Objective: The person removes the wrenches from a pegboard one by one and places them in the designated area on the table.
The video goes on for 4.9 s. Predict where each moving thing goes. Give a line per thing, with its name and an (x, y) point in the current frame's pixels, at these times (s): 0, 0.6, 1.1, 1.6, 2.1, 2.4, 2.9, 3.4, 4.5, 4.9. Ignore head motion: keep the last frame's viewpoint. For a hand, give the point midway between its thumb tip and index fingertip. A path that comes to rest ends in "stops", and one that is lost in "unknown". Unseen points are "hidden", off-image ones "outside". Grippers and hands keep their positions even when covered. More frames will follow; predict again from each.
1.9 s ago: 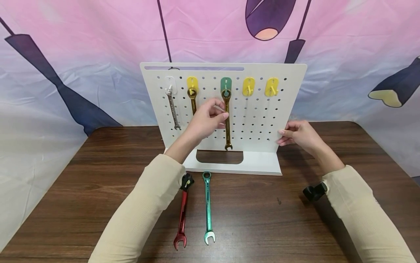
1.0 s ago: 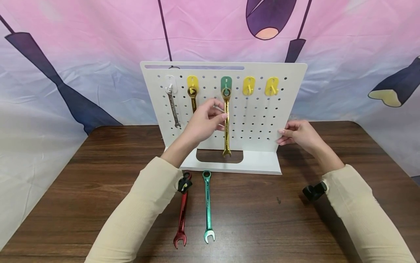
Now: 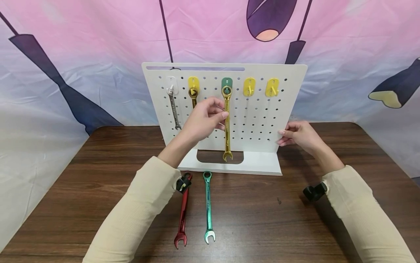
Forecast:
slim gold wrench: (227, 124) (227, 123) (214, 131) (197, 146) (180, 159) (173, 167) (167, 179) (163, 194) (161, 205) (162, 205)
left hand: (222, 112) (221, 112) (208, 120) (189, 135) (171, 148) (165, 155) (160, 167) (159, 181) (157, 193) (158, 192)

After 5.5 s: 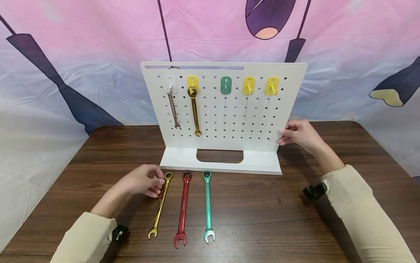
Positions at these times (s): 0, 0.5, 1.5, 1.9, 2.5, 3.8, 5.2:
larger gold wrench: (195, 113) (195, 113) (195, 113) (195, 113) (195, 113) (195, 118) (194, 121)
left hand: (158, 182) (162, 169) (178, 138) (183, 127) (187, 116) (189, 111) (189, 112)

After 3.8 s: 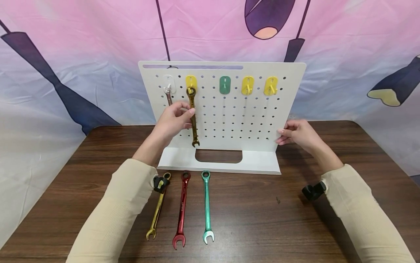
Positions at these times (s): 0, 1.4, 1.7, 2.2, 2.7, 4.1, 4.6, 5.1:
larger gold wrench: (194, 118) (193, 121) (193, 123) (191, 124) (186, 126) (149, 169) (144, 182) (142, 199)
left hand: (188, 110) (188, 112) (188, 113) (187, 113) (181, 116) (143, 159) (141, 173) (140, 189)

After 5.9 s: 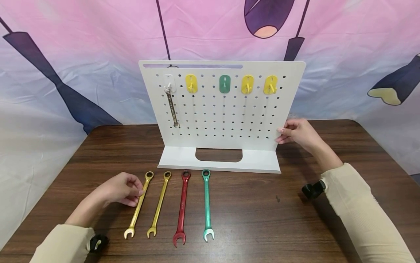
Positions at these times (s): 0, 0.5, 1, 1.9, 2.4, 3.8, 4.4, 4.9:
small silver wrench: (172, 107) (172, 107) (172, 107) (172, 107) (172, 107) (172, 110) (170, 113) (168, 115)
left hand: (136, 195) (135, 190) (142, 176) (157, 144) (161, 128) (167, 105) stops

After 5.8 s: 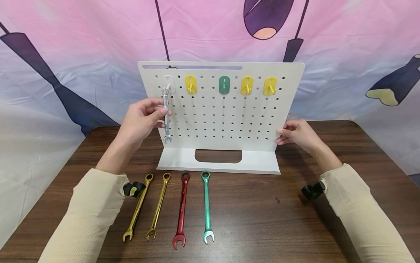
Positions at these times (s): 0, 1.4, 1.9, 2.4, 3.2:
small silver wrench: (167, 115) (147, 125) (134, 156) (126, 189) (124, 199)
left hand: (161, 106) (141, 115) (129, 146) (123, 180) (121, 191)

